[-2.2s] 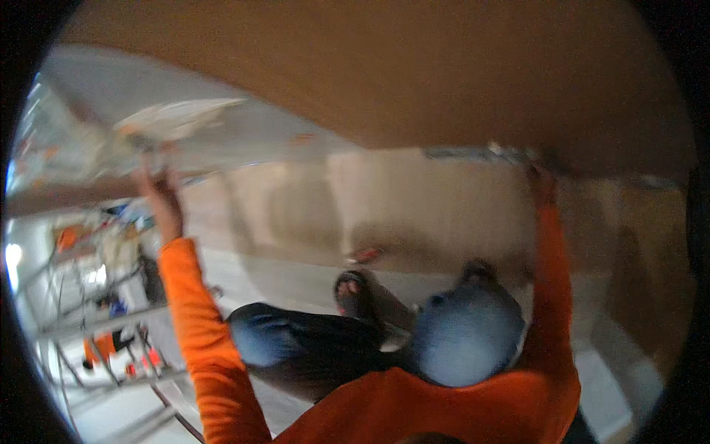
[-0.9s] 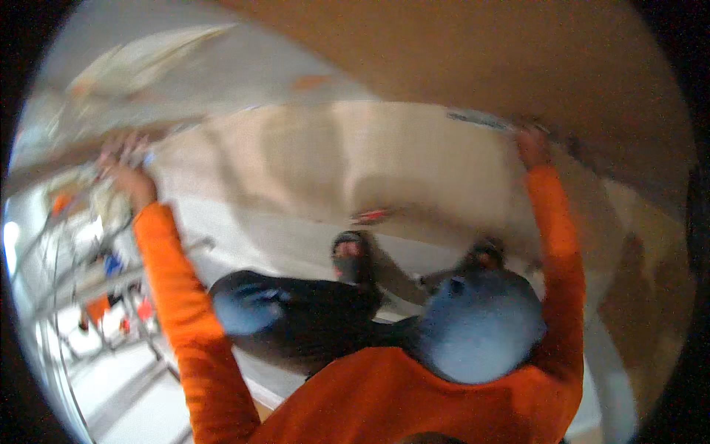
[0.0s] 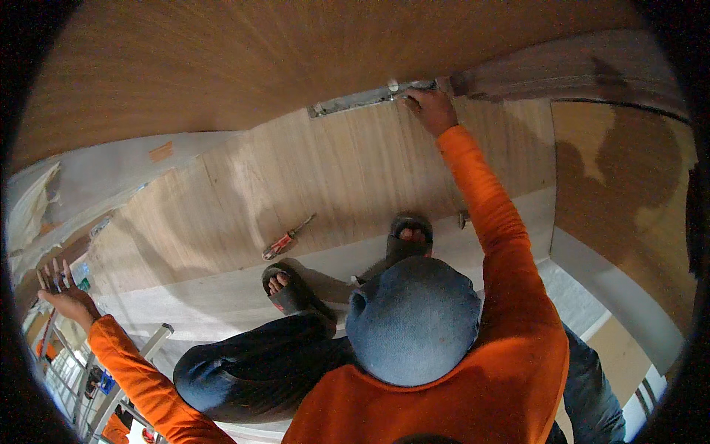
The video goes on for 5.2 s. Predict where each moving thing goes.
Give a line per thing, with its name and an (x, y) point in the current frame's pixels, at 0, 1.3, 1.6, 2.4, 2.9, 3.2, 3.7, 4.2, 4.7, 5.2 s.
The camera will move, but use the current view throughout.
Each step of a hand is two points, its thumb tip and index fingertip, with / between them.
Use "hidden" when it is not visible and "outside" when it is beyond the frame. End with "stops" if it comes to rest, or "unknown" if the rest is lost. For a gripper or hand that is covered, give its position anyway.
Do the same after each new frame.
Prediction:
small metal wrench: (401, 97) (332, 112) (322, 113) (334, 109) (324, 111) (355, 108) (345, 107) (341, 102) (373, 92) (364, 98)
left hand: (38, 293)/(40, 268) (255, 360)/(226, 309) (267, 361)/(235, 310) (264, 374)/(231, 323) (263, 374)/(232, 324) (262, 378)/(244, 331) (259, 386)/(240, 336) (289, 409)/(268, 364) (257, 396)/(262, 372) (236, 399)/(218, 360)
right hand: (405, 102)/(404, 95) (340, 117)/(334, 110) (329, 114)/(328, 110) (343, 111)/(337, 106) (334, 117)/(330, 110) (360, 109)/(355, 102) (348, 112)/(344, 106) (347, 111)/(348, 104) (372, 96)/(376, 86) (364, 102)/(367, 96)

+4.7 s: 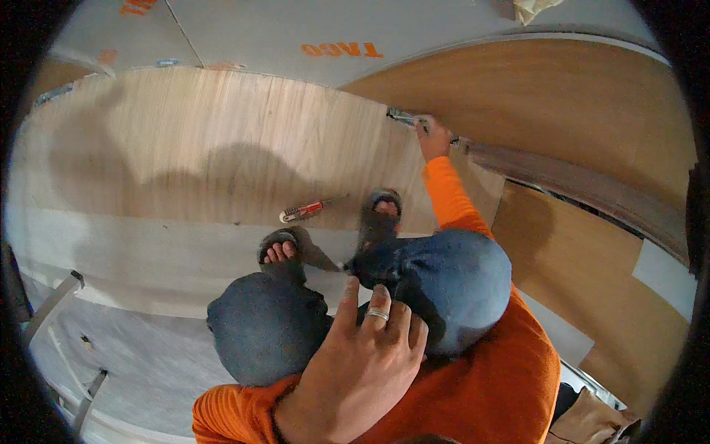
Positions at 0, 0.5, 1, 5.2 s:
small metal wrench: (416, 122) (406, 122) (410, 125) (391, 117)
left hand: (408, 355)/(411, 325) (396, 366)/(397, 311) (410, 342)/(410, 284) unknown
right hand: (416, 125)/(420, 119) (406, 125)/(408, 121) (407, 125)/(406, 124) (396, 121)/(396, 117)

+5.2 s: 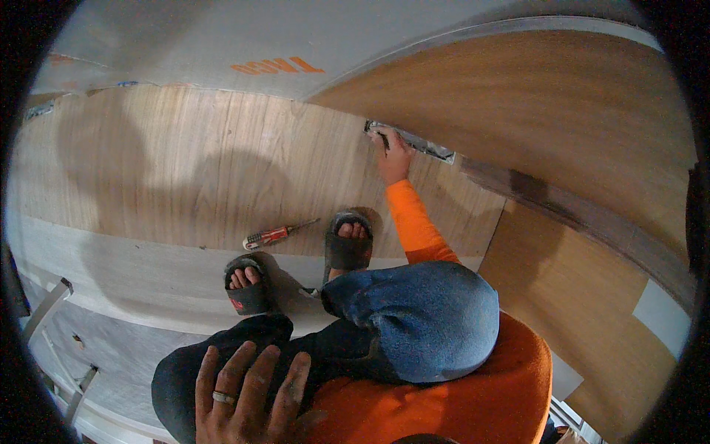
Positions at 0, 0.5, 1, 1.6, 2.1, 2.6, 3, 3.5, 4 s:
small metal wrench: (377, 132) (391, 138) (389, 137) (370, 133) (388, 136) (383, 135) (391, 136) (393, 138) (384, 134)

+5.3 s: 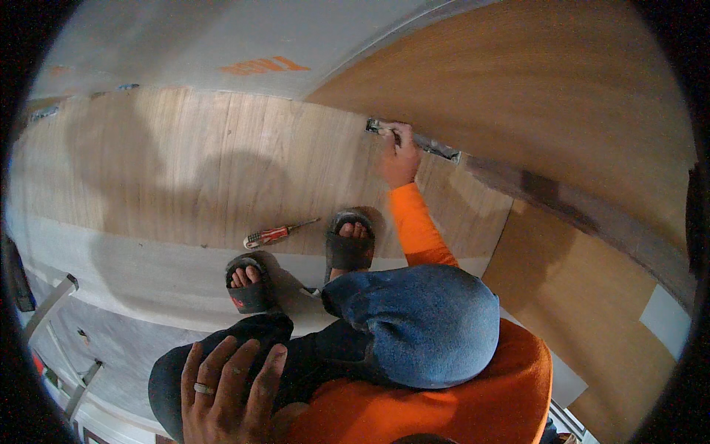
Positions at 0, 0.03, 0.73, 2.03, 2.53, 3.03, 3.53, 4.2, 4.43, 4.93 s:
small metal wrench: (388, 131) (394, 133) (382, 133) (371, 128) (393, 136) (369, 130) (393, 137) (366, 131) (390, 136) (397, 137)
left hand: (304, 408)/(274, 355) (305, 408)/(274, 355) (293, 404)/(279, 351) stops
right hand: (386, 132)/(388, 128) (392, 133)/(394, 130) (380, 136)/(383, 131) (368, 131)/(373, 126) (392, 138)/(392, 134) (370, 134)/(374, 131) (395, 136)/(396, 134) (367, 134)/(368, 128) (386, 136)/(388, 133) (394, 141)/(396, 137)

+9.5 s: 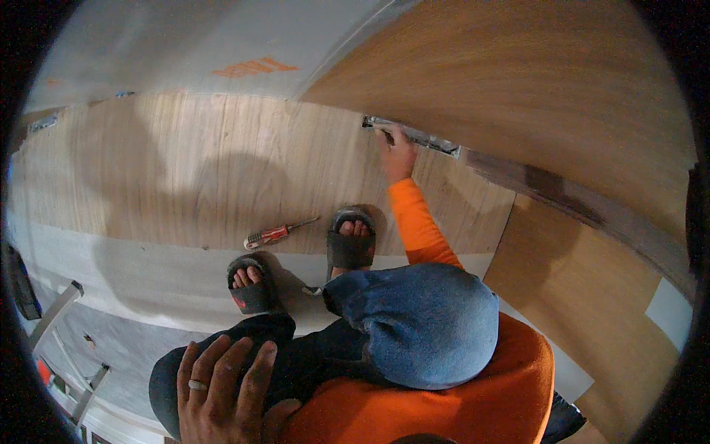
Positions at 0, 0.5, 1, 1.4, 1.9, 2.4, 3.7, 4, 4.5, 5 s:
small metal wrench: (382, 130) (392, 132) (364, 128) (391, 134) (377, 126) (388, 130) (394, 134) (394, 134) (395, 133) (386, 132)
left hand: (285, 400)/(269, 350) (287, 401)/(271, 350) (285, 401)/(269, 351) (286, 401)/(271, 350) (287, 402)/(269, 352) (285, 403)/(268, 353) (286, 407)/(272, 357) (301, 407)/(270, 355) (289, 409)/(271, 360) (301, 410)/(266, 359)
right hand: (378, 131)/(381, 128) (390, 135)/(390, 130) (359, 131)/(360, 125) (390, 137)/(389, 133) (372, 128)/(373, 121) (388, 131)/(389, 129) (393, 135)/(393, 131) (390, 133)/(391, 131) (391, 133)/(392, 130) (385, 135)/(387, 131)

